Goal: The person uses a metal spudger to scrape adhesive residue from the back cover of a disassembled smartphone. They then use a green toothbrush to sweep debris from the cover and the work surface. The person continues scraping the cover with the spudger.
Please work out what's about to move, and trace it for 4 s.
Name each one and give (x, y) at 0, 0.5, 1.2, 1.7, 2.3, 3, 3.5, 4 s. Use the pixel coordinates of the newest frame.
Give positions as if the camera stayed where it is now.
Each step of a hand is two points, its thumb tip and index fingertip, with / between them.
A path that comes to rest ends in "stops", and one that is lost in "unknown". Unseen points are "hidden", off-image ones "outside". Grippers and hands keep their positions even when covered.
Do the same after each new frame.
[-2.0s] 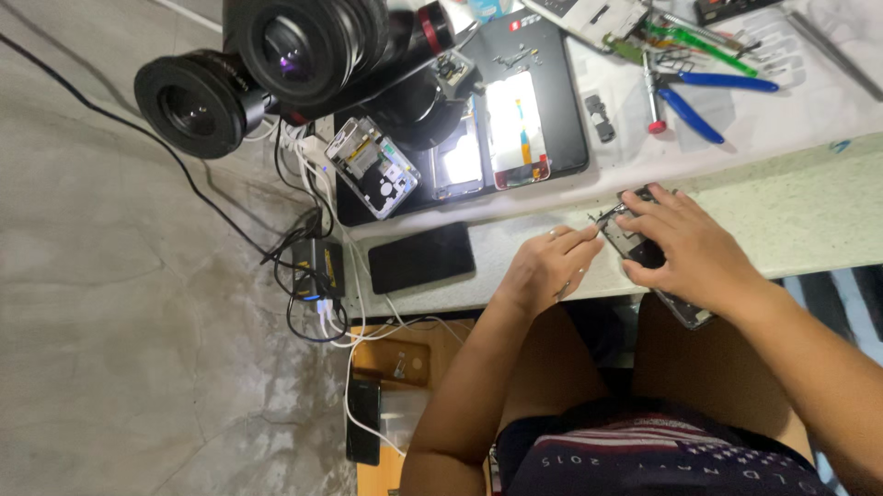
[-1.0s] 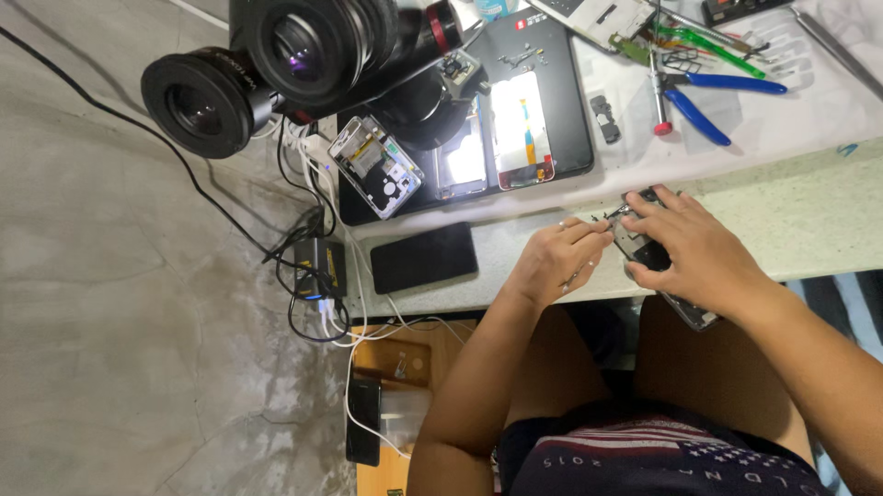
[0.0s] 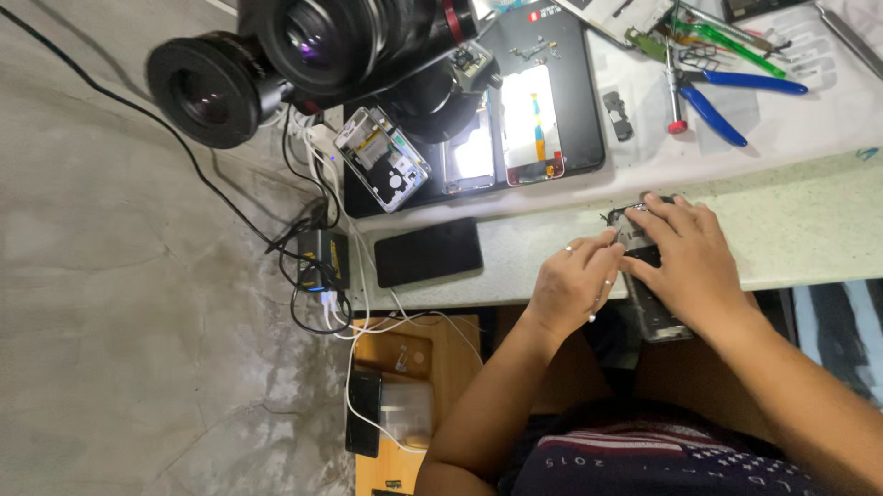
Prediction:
black smartphone back cover frame: (655, 270) (655, 275) (653, 277) (657, 276) (670, 267) (676, 273) stops
thin metal spudger: (604, 278) (608, 273) (617, 269) (606, 261) (590, 266) (593, 289) stops
left hand: (614, 264)/(615, 248) (616, 263)/(617, 241) (623, 259)/(620, 243) (611, 255)/(612, 246) (598, 262)/(606, 249) (603, 281)/(614, 268) (604, 282)/(618, 267) (611, 275)/(618, 264)
right hand: (624, 261)/(634, 211) (623, 267)/(626, 214) (625, 264)/(632, 215) (621, 264)/(634, 214) (630, 265)/(631, 210) (632, 233)/(624, 210) (620, 223)/(620, 220) (622, 232)/(617, 223)

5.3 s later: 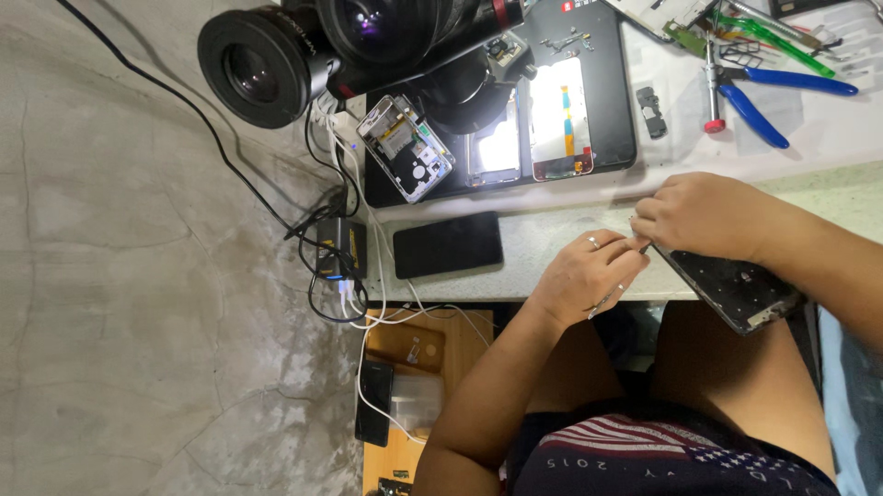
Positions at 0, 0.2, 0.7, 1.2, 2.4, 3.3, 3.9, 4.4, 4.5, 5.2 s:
black smartphone back cover frame: (717, 269) (718, 269) (704, 277) (697, 279) (693, 281) (688, 273) (698, 264) (691, 268) stops
thin metal spudger: (617, 285) (617, 288) (616, 284) (609, 287) (629, 288) (633, 290) (643, 296) stops
left hand: (635, 269)/(639, 261) (635, 269)/(640, 262) (632, 271)/(640, 261) (630, 270)/(636, 262) (644, 268)/(649, 262) (664, 277)/(653, 261) (669, 275)/(663, 251) (673, 274)/(666, 248) (673, 273)/(665, 249) (666, 276)/(659, 254)
right hand: (661, 235)/(650, 228) (651, 242)/(655, 233) (657, 227)/(651, 214) (679, 195)/(681, 193) (651, 229)/(640, 215) (648, 235)/(644, 224) (656, 206)/(662, 200) (649, 232)/(639, 220) (648, 238)/(635, 221) (660, 224)/(656, 209)

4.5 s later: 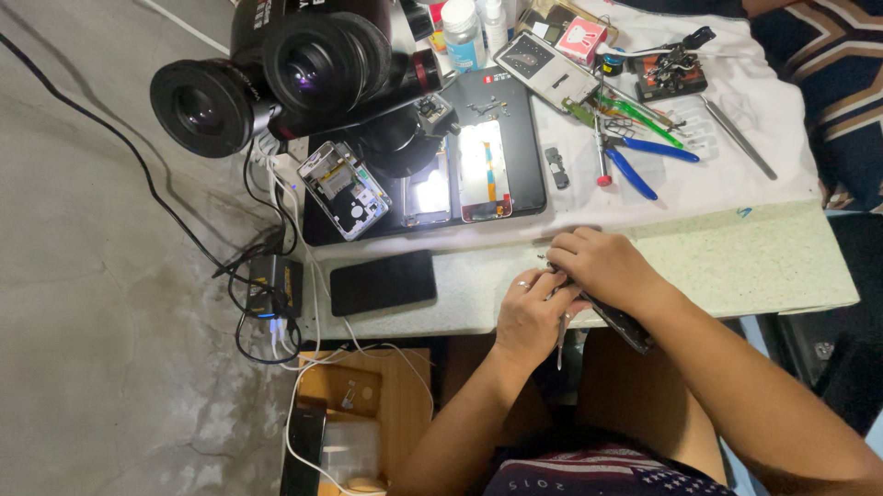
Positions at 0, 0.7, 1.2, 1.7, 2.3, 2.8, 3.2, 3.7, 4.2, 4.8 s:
black smartphone back cover frame: (603, 299) (600, 299) (623, 275) stops
thin metal spudger: (563, 325) (560, 329) (545, 324) (548, 315) (556, 310) (566, 303) (567, 302) (553, 312) (541, 315) (546, 307)
left hand: (589, 305)/(581, 283) (584, 308)/(576, 288) (553, 301)/(559, 290) (555, 291)/(559, 276) (557, 288)/(561, 274) (566, 287)/(569, 271) (565, 288)/(570, 274) (554, 291)/(562, 273) (549, 301)/(556, 277) (553, 291)/(561, 274)
right hand: (568, 273)/(555, 258) (577, 261)/(573, 247) (574, 282)/(569, 261) (572, 282)/(565, 250) (575, 282)/(565, 257) (576, 284)/(568, 257) (576, 284)/(569, 259) (571, 281)/(573, 263) (568, 282)/(567, 250) (569, 283)/(567, 253)

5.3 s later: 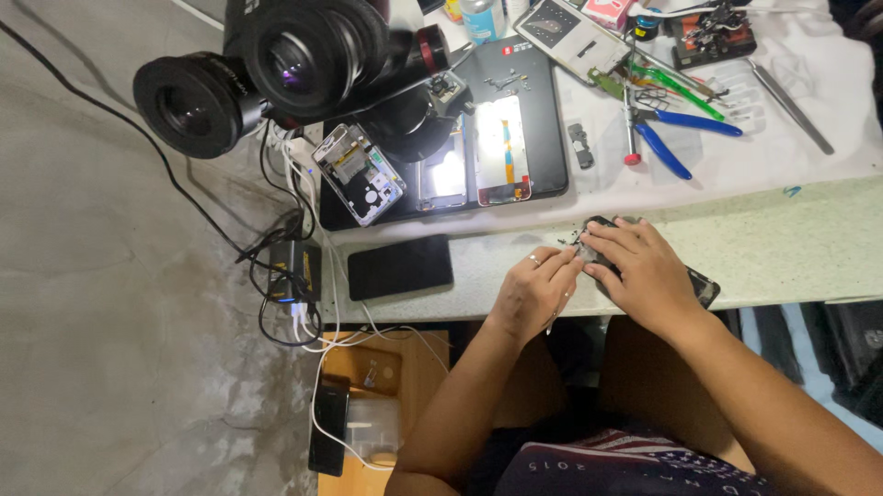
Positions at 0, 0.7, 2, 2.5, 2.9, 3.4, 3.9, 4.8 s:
left hand: (570, 277)/(580, 258) (563, 284)/(571, 266) (572, 275)/(580, 262) (571, 274)/(580, 254) (573, 275)/(576, 256) (571, 269)/(570, 260) (570, 271)/(568, 267) (560, 298)/(571, 285)
right hand: (589, 269)/(585, 236) (588, 268)/(586, 235) (590, 267)/(586, 234) (588, 267)/(586, 234) (589, 269)/(585, 236) (587, 267)/(587, 235) (588, 269)/(585, 235) (575, 255)/(590, 240)

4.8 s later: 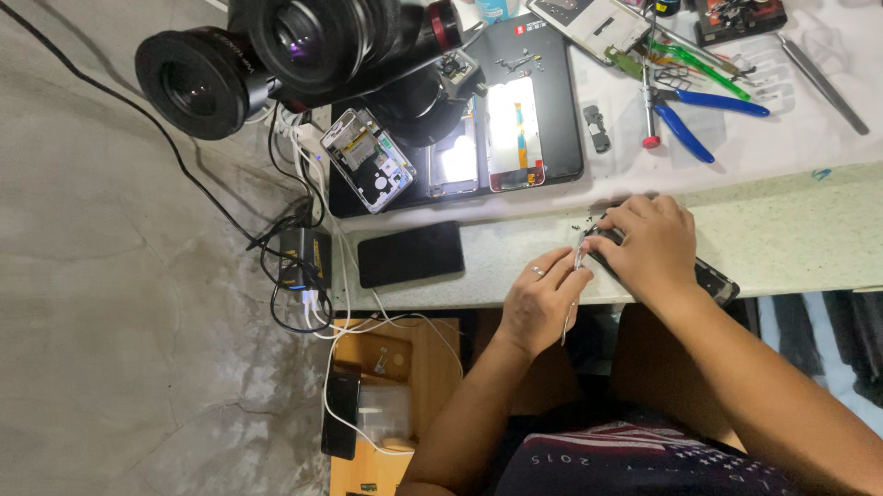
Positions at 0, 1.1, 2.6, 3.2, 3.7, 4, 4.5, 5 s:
black smartphone back cover frame: (661, 259) (641, 273) (649, 277) (651, 278) (657, 276) (657, 278) (671, 261) (672, 257)
left hand: (573, 286)/(584, 272) (569, 280)/(577, 276) (574, 284)/(584, 274) (570, 280)/(582, 273) (573, 281)/(585, 271) (573, 284)/(588, 271) (580, 289)/(593, 265) (584, 295)/(603, 275)
right hand: (588, 242)/(604, 227) (593, 247)/(590, 239) (612, 234)/(615, 208) (604, 234)/(608, 227) (698, 190)/(693, 206) (628, 273)/(661, 227) (626, 285)/(618, 252) (624, 283)/(617, 250)

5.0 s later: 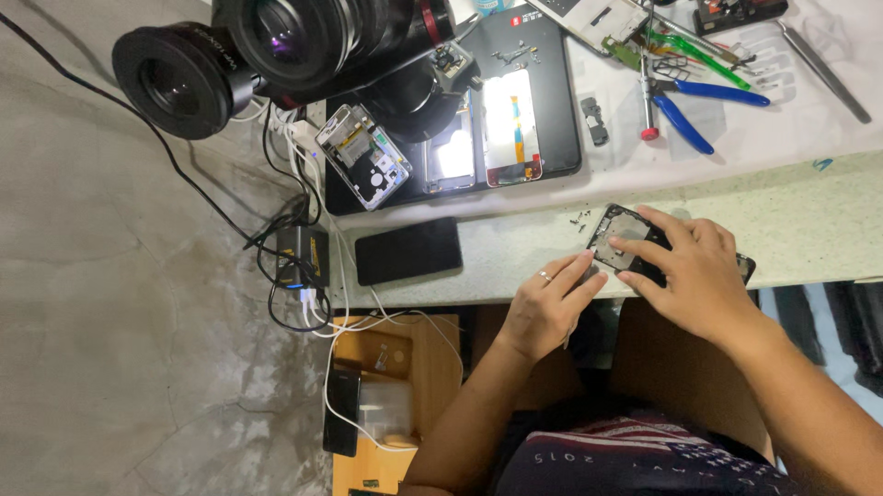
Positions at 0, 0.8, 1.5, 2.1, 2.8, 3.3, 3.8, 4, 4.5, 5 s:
thin metal spudger: (577, 303) (579, 299) (579, 301) (583, 299) (598, 276) (595, 278) (600, 265) (604, 259) stops
left hand: (582, 292)/(601, 272) (586, 284)/(595, 261) (589, 285)/(595, 266) (593, 282)/(597, 264) (604, 265)/(613, 241) (603, 264)/(609, 247) (607, 257)/(616, 235) (610, 252)/(617, 228) stops

